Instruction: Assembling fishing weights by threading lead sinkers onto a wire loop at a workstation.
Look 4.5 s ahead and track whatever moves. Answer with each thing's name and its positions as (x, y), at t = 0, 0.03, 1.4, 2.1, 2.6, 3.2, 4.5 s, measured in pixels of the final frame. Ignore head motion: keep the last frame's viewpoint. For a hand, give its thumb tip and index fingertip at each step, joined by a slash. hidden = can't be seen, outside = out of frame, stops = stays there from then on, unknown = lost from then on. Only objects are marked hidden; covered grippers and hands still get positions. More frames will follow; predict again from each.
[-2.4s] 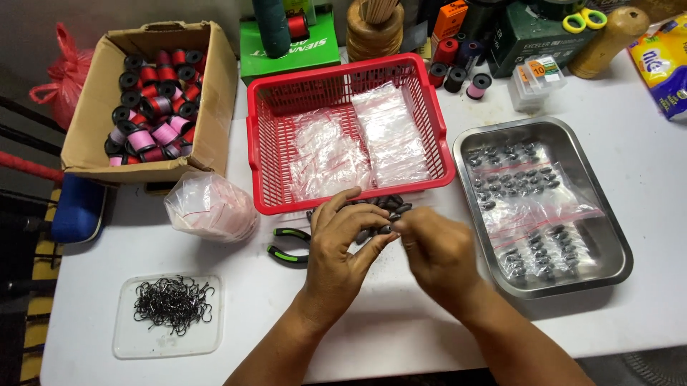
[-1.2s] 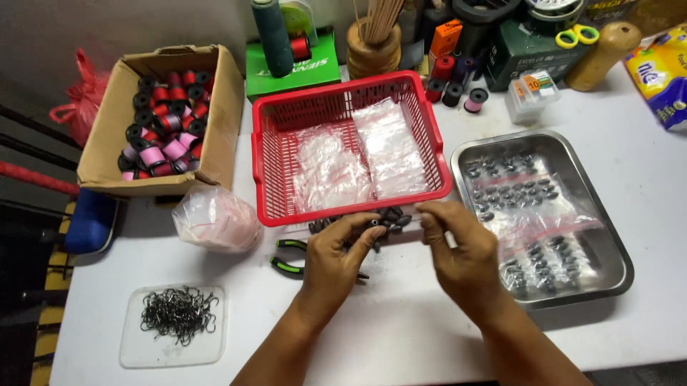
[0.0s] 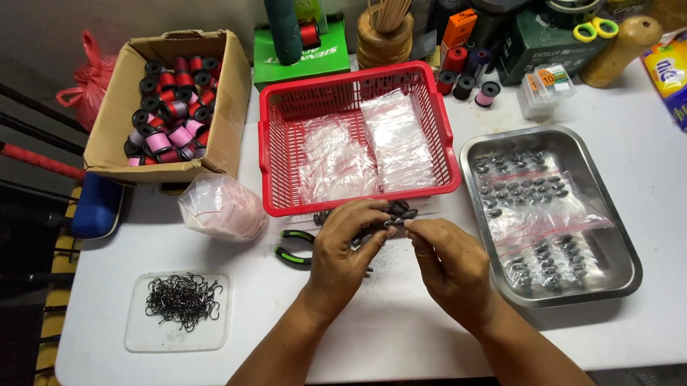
thin metal wire: (400, 223) (400, 223) (405, 234) hidden hidden hidden (432, 217)
left hand: (390, 230)/(389, 216) (390, 231)/(388, 216) (396, 238)/(395, 227) (396, 236)/(401, 224) (397, 238)/(398, 225) (397, 235)/(404, 213) (385, 229)/(382, 216)
right hand: (414, 237)/(406, 225) (414, 238)/(406, 226) (418, 244)/(414, 233) (407, 233)/(407, 236) (406, 236)/(398, 230) (408, 233)/(407, 227) (453, 227)/(448, 218)

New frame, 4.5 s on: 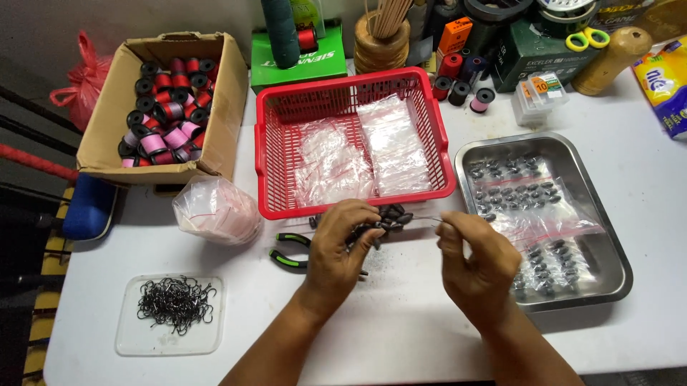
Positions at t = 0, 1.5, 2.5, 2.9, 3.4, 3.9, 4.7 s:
dark oval lead sinker: (377, 225) (353, 206) (386, 232) (389, 237) stops
thin metal wire: (426, 219) (372, 275) (404, 230) (405, 238) hidden hidden (402, 239)
left hand: (379, 230)/(376, 217) (350, 208)/(356, 203) (390, 238)/(387, 226) (402, 246)/(391, 231) (395, 244)/(392, 236) (395, 244)/(387, 236) (398, 244)/(385, 236)
right hand: (447, 229)/(442, 220) (386, 268)/(375, 269) (424, 248)/(418, 238) (420, 248)/(416, 240) (401, 245)/(391, 235) (408, 244)/(394, 224) (416, 250)/(415, 240)

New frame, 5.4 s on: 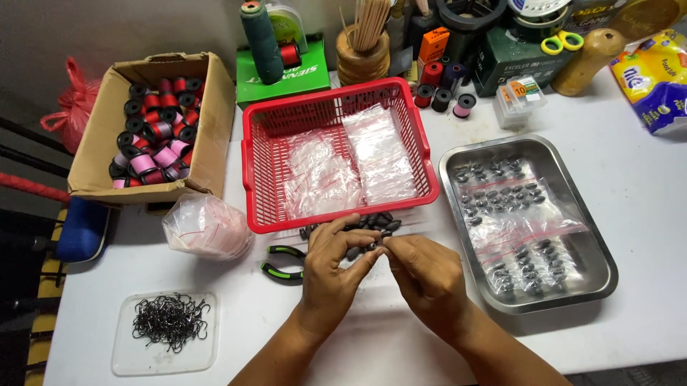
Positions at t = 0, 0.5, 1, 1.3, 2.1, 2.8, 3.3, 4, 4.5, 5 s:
dark oval lead sinker: (377, 243) (376, 249) (375, 247) (367, 253) (365, 263) (367, 258) (358, 256) (366, 258) stops
thin metal wire: hidden hidden (387, 247) (385, 251) (379, 262) (382, 253) hidden hidden hidden hidden
left hand: (382, 251)/(371, 244) (381, 254)/(381, 246) (381, 256)/(381, 245) (370, 261)/(372, 254) (369, 270)/(375, 264) (375, 262)/(377, 254) (363, 261)/(370, 250) (365, 264)/(374, 257) (373, 265)/(372, 247) (377, 264)/(375, 252)
right hand: (388, 253)/(386, 242) (389, 249)/(387, 241) (394, 246)/(397, 221) (396, 302)/(386, 283) (391, 266)/(385, 253) (394, 252)/(385, 249) (375, 258)/(371, 247) (377, 261)/(367, 246) (380, 261)/(370, 240) (382, 261)/(372, 241)

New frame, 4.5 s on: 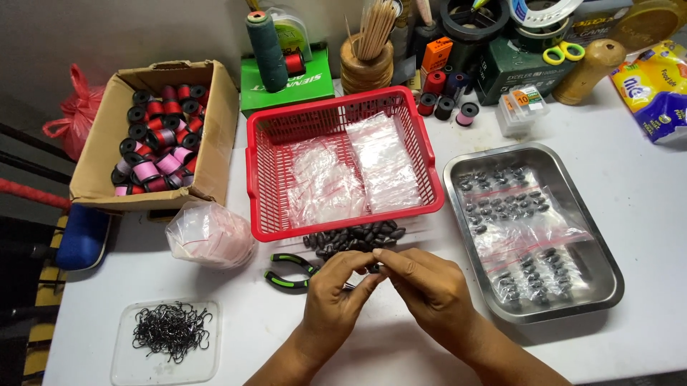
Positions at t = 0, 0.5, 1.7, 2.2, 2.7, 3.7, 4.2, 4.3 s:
right hand: (387, 271)/(377, 250) (389, 272)/(379, 252) (392, 270)/(382, 247) (395, 270)/(388, 246) (404, 262)/(395, 235) (397, 260)/(383, 254) (398, 269)/(390, 255) (395, 272)/(386, 259)

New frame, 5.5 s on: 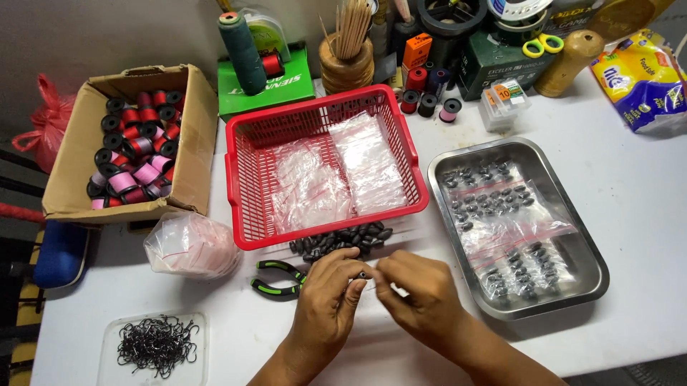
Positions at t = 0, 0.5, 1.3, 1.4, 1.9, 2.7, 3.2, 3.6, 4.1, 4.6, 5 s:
dark oval lead sinker: (361, 276) (361, 278) (356, 264) (355, 262) (341, 256) (335, 254) (341, 255) (342, 253) (362, 273) (365, 278) (367, 279)
thin metal wire: (370, 286) (367, 287) (363, 288) (364, 284) (355, 272) (349, 270) (355, 270) (356, 271) (371, 295) (374, 295) (380, 275)
left hand: (362, 281)/(375, 274) (359, 284)/(374, 276) (359, 270)/(367, 273) (357, 269)/(361, 264) (342, 263)/(349, 249) (336, 258)/(343, 247) (346, 262)/(349, 248) (344, 260)/(347, 246) (366, 281)/(370, 289) (370, 284)/(371, 271) (365, 286)/(375, 286)
right hand: (373, 274)/(379, 285) (375, 275)/(381, 286) (417, 244)/(409, 242) (428, 240)/(422, 236) (400, 278)/(382, 263) (475, 185)/(506, 121) (457, 212)/(448, 197) (347, 291)/(341, 283) (378, 278)/(366, 260) (371, 282)/(364, 268) (384, 276)/(377, 272)

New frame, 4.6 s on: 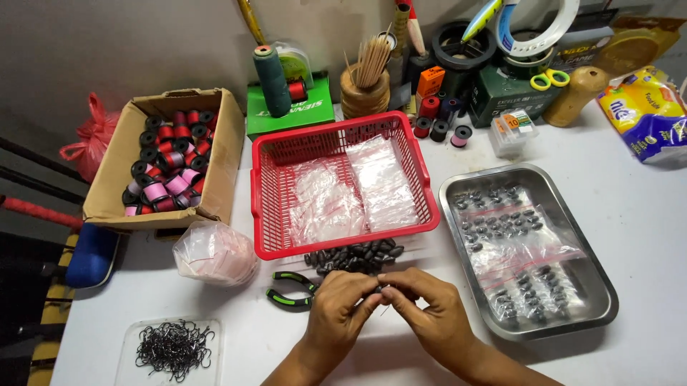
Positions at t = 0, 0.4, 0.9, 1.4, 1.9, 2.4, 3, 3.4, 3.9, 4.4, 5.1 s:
dark oval lead sinker: (378, 289) (381, 290) (379, 291) (378, 287) (329, 249) (362, 259) (373, 264) (379, 274) (379, 280) (381, 279) (377, 275)
thin metal wire: (386, 306) (393, 287) (394, 290) (395, 293) (415, 264) (410, 263) (398, 260) (392, 274) (392, 285) (392, 279) (393, 271)
left hand: (383, 295)/(384, 283) (378, 295)/(387, 297) (386, 295)/(378, 286) (379, 291)/(382, 276) (328, 249)/(352, 244) (370, 261)/(370, 244) (379, 268)/(378, 254) (378, 278)/(391, 272) (372, 278)/(387, 279) (386, 284)/(386, 272) (381, 281)/(383, 271)
right hand: (384, 293)/(378, 280) (397, 288)/(390, 283) (392, 291)/(386, 284) (406, 283)/(399, 279) (442, 227)/(428, 223) (431, 227)/(416, 225) (405, 252)/(397, 247) (401, 271)/(395, 260) (391, 277)/(384, 272) (391, 276)/(381, 253) (383, 278)/(373, 262)

